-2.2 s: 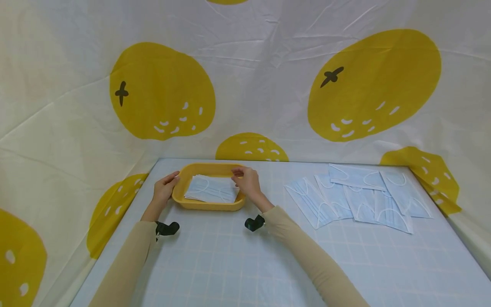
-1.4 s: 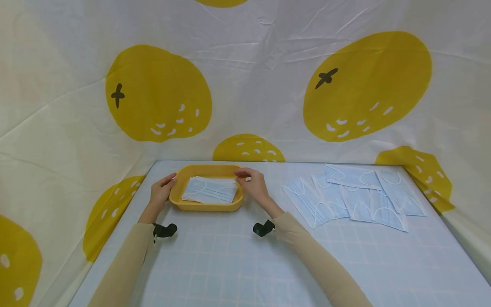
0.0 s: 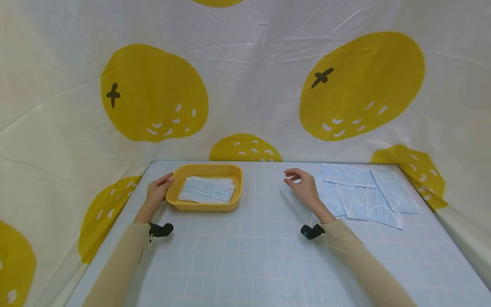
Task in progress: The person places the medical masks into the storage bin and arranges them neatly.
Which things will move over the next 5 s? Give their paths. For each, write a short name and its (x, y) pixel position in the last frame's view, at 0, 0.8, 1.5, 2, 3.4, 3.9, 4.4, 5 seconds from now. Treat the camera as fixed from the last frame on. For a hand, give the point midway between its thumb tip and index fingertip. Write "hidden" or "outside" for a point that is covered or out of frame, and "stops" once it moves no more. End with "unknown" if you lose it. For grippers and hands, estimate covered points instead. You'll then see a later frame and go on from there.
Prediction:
right hand: (285, 177) (315, 187) (329, 201) (331, 210) (329, 214) (330, 207) (332, 199) (330, 193)

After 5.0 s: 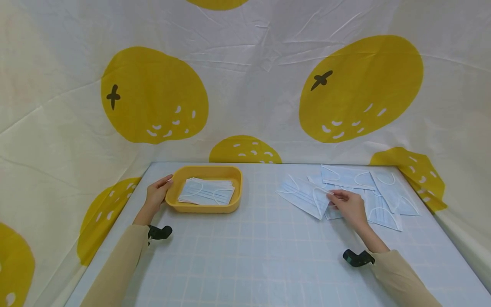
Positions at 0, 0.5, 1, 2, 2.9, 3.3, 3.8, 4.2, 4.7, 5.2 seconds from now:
light blue medical mask: (304, 196) (301, 191) (291, 186) (270, 180) (240, 180) (229, 178) (219, 180) (214, 180) (208, 182) (204, 184)
right hand: (330, 194) (327, 188) (319, 182) (297, 174) (266, 173) (256, 170) (244, 171) (237, 172) (228, 173) (223, 174)

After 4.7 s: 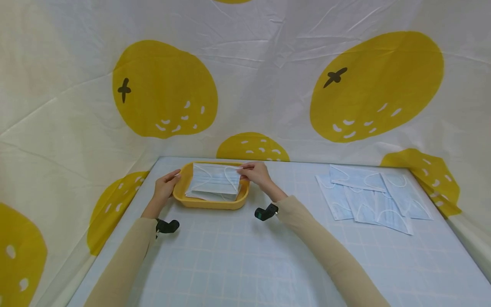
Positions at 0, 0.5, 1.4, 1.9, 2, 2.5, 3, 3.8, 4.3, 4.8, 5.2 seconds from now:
right hand: (236, 170) (231, 171) (229, 175) (231, 175) (231, 175) (230, 173) (229, 173) (248, 172) (267, 173) (291, 174) (311, 177)

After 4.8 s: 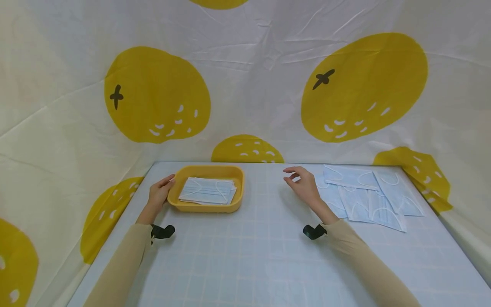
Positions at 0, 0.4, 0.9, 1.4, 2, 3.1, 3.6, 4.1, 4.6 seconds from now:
right hand: (284, 175) (305, 178) (323, 182) (344, 183) (369, 184) (376, 177) stops

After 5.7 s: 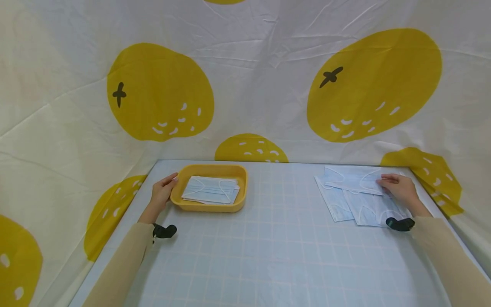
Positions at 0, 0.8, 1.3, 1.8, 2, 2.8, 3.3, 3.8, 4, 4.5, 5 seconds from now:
light blue medical mask: (353, 180) (352, 179) (351, 177) (349, 176) (347, 176) (339, 170) (325, 169) (308, 167) (303, 167) (294, 172) (280, 173)
right hand: (381, 180) (381, 179) (381, 178) (379, 174) (377, 172) (368, 168) (357, 166) (338, 164) (333, 165) (322, 170) (307, 171)

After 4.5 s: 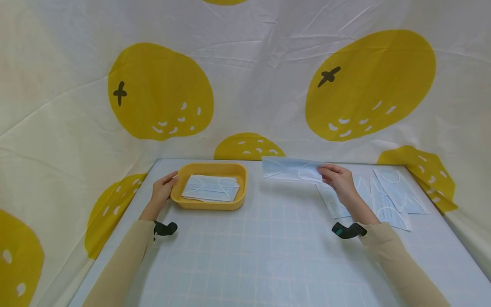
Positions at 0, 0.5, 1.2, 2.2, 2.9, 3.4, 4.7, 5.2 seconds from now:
light blue medical mask: (293, 170) (280, 171) (250, 179) (227, 179) (214, 178) (209, 178) (206, 180) (206, 182)
right hand: (320, 168) (306, 169) (276, 174) (250, 174) (236, 173) (230, 173) (224, 173) (224, 178)

